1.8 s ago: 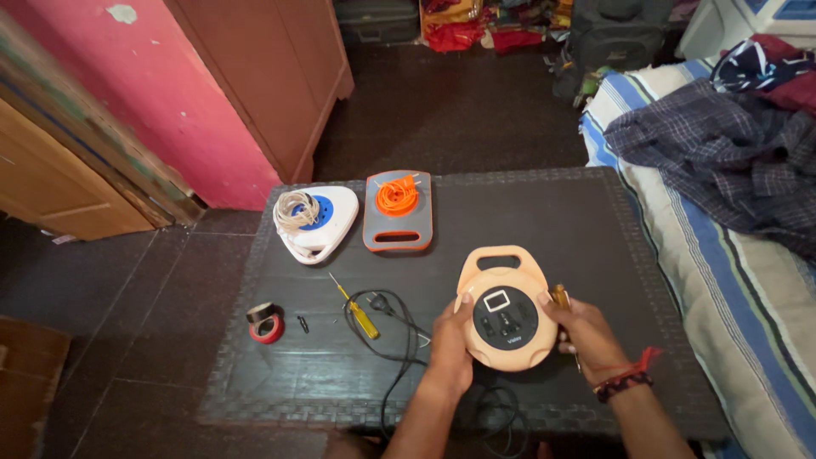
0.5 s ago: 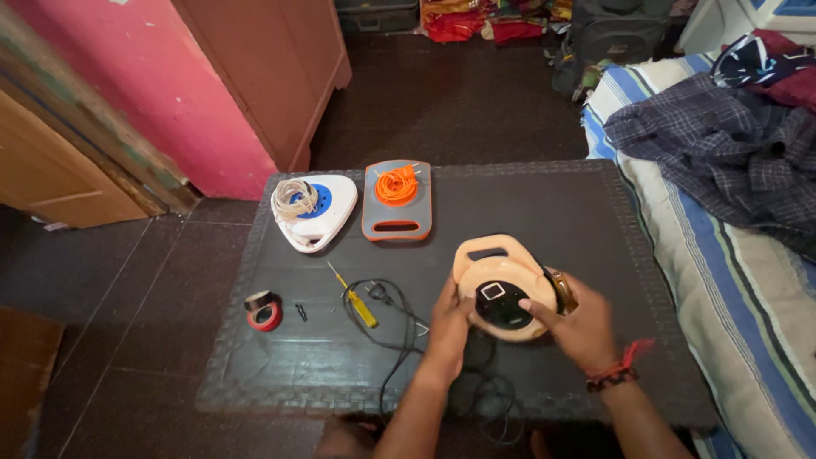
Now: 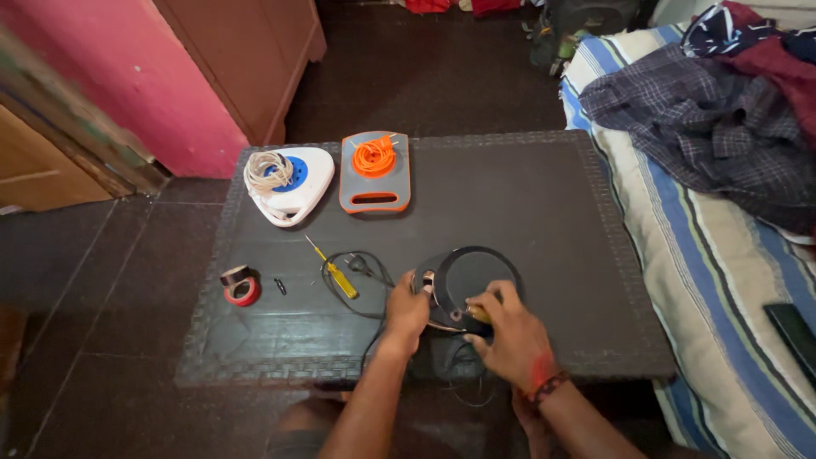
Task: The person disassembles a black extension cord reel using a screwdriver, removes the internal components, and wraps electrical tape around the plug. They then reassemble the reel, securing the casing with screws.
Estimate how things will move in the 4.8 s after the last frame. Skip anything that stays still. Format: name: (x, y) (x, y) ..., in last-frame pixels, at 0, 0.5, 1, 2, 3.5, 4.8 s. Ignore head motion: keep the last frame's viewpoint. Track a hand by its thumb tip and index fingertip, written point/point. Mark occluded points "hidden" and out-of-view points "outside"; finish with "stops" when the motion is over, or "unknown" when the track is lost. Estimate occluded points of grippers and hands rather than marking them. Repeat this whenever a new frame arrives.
peach and black extension cord reel: (469, 289) (501, 276) (522, 279) stops
amber-handled screwdriver: (478, 312) (507, 289) (486, 303) (488, 305) (572, 270) (574, 273)
left hand: (430, 284)/(424, 269) (458, 284)/(466, 269) (458, 290)/(459, 270) (466, 300)/(457, 271) (464, 296)/(450, 268) (480, 305)/(457, 268)
right hand: (474, 337)/(474, 302) (492, 296)/(495, 278) (479, 315)/(478, 302) (476, 318)/(482, 305) (549, 273)/(573, 284) (541, 271)/(577, 280)

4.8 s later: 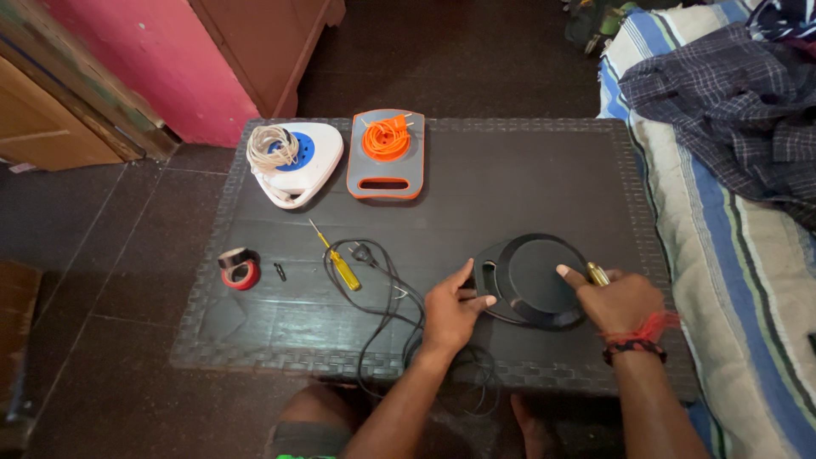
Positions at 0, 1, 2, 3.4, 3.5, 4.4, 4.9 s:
peach and black extension cord reel: (533, 279) (540, 285) (548, 289) (550, 293) (551, 293) (546, 284) (546, 285)
amber-handled screwdriver: (598, 275) (581, 282) (609, 277) (617, 279) (617, 279) (615, 259) (494, 274)
left hand: (492, 303)/(469, 260) (503, 316)/(478, 270) (495, 311)/(483, 273) (494, 300)/(489, 277) (494, 300)/(489, 277) (504, 298)/(487, 271) (334, 275)/(330, 255)
right hand: (561, 271)/(600, 283) (535, 286)/(598, 290) (578, 277)/(612, 280) (586, 288)/(614, 276) (587, 288)/(614, 281) (591, 258)/(618, 249) (489, 230)/(446, 261)

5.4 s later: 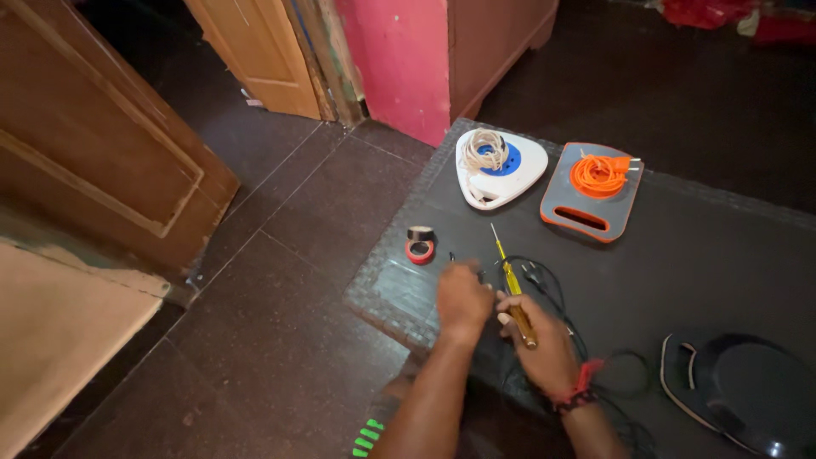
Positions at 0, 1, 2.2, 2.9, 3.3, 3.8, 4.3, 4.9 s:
amber-handled screwdriver: (522, 321) (546, 314) (756, 381) (742, 372) (751, 366) (795, 368) (789, 362) (724, 363)
left hand: (486, 285)/(477, 262) (498, 273)/(488, 265) (515, 258)/(518, 253) (688, 355)/(680, 331) (696, 340)/(687, 316) (667, 364)/(644, 343) (685, 370)/(673, 361) (677, 378)/(674, 355)
right hand: (501, 316)/(504, 308) (535, 327)/(534, 302) (784, 352)/(716, 358) (705, 358)/(694, 349) (708, 350)/(701, 343) (757, 348)/(766, 350) (750, 346)/(756, 344) (700, 359)/(699, 349)

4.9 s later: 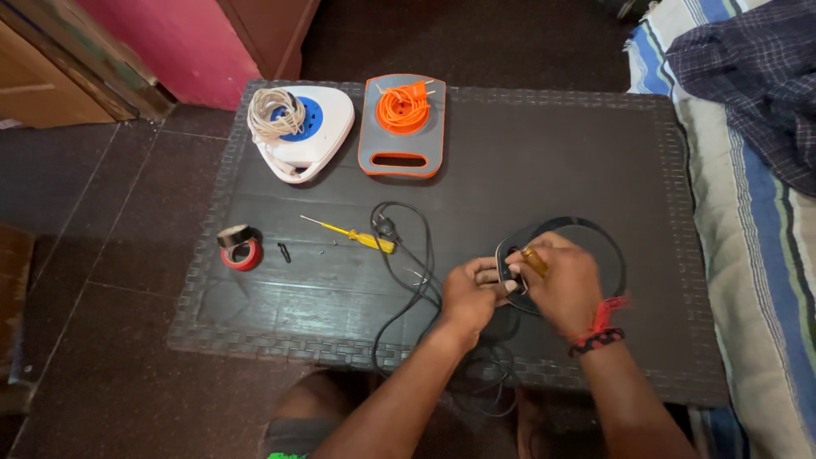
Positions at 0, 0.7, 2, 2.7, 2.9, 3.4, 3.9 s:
amber-handled screwdriver: (534, 261) (517, 259) (524, 256) (549, 242) (547, 242) (545, 246) (541, 246)
left hand: (512, 284)/(507, 263) (507, 283)/(504, 263) (502, 273)/(505, 265) stops
right hand: (516, 265)/(513, 256) (510, 268)/(513, 261) (508, 263)/(512, 256) (548, 231)/(545, 206) (544, 233)/(545, 204) (548, 232)/(542, 205) (542, 231)/(538, 206)

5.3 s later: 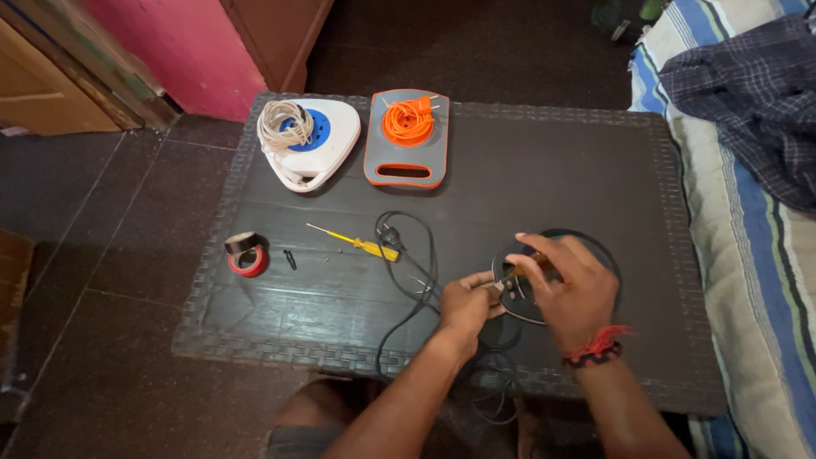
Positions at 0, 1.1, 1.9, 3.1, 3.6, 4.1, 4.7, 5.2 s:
peach and black extension cord reel: (558, 278) (558, 279) (559, 281) (555, 281) (557, 280) (560, 278) (559, 281) (540, 265)
amber-handled screwdriver: (534, 264) (528, 265) (515, 263) (525, 257) (520, 257) (515, 264) (533, 259) (570, 266)
left hand: (498, 285)/(505, 277) (501, 285)/(502, 275) (503, 287)/(505, 276) (500, 287)/(502, 273) (503, 298)/(503, 275) (501, 296)/(503, 277) (504, 296)/(501, 277) (485, 263)/(467, 227)
right hand: (513, 256)/(524, 231) (508, 265)/(521, 233) (517, 257)/(508, 230) (504, 247)/(535, 243) (517, 249)/(515, 237) (514, 254)/(510, 225) (518, 251)/(537, 245) (628, 247)/(606, 248)

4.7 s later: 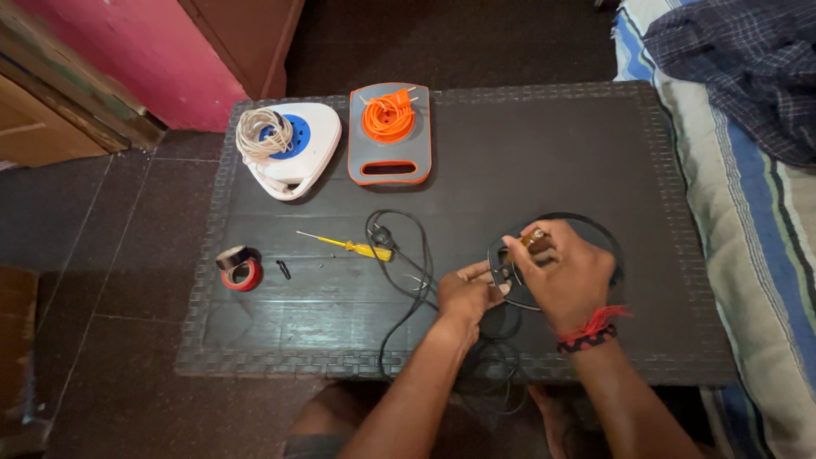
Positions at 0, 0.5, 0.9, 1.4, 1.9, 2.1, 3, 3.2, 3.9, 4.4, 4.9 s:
peach and black extension cord reel: (557, 261) (537, 248) (532, 250) (524, 235) (520, 261) (522, 265) (521, 273) stops
amber-handled screwdriver: (527, 244) (569, 246) (595, 247) (596, 279) (580, 265) (590, 240) (442, 263) (434, 272) (346, 302) (352, 319) (352, 319)
yellow tester screwdriver: (357, 247) (357, 247) (357, 247) (357, 247) (357, 247) (357, 247) (357, 247) (357, 247) (357, 247) (343, 244) (342, 236)
left hand: (502, 282)/(498, 263) (479, 251)/(458, 217) (502, 260)/(479, 260) (507, 249)/(495, 240) (507, 257)/(465, 236) (498, 261)/(457, 230) (313, 275)/(306, 268) (314, 267)/(311, 263) (323, 269)/(324, 267) (329, 275)/(331, 275) (324, 268)/(326, 264)
right hand: (510, 237)/(529, 229) (623, 221)/(602, 224) (549, 246)/(578, 237) (547, 258)/(572, 262) (538, 278)/(575, 289) (543, 252)/(590, 237) (459, 229)/(433, 229) (444, 232)/(421, 240) (354, 303)/(343, 295) (360, 266)/(354, 247) (346, 255)/(347, 238)

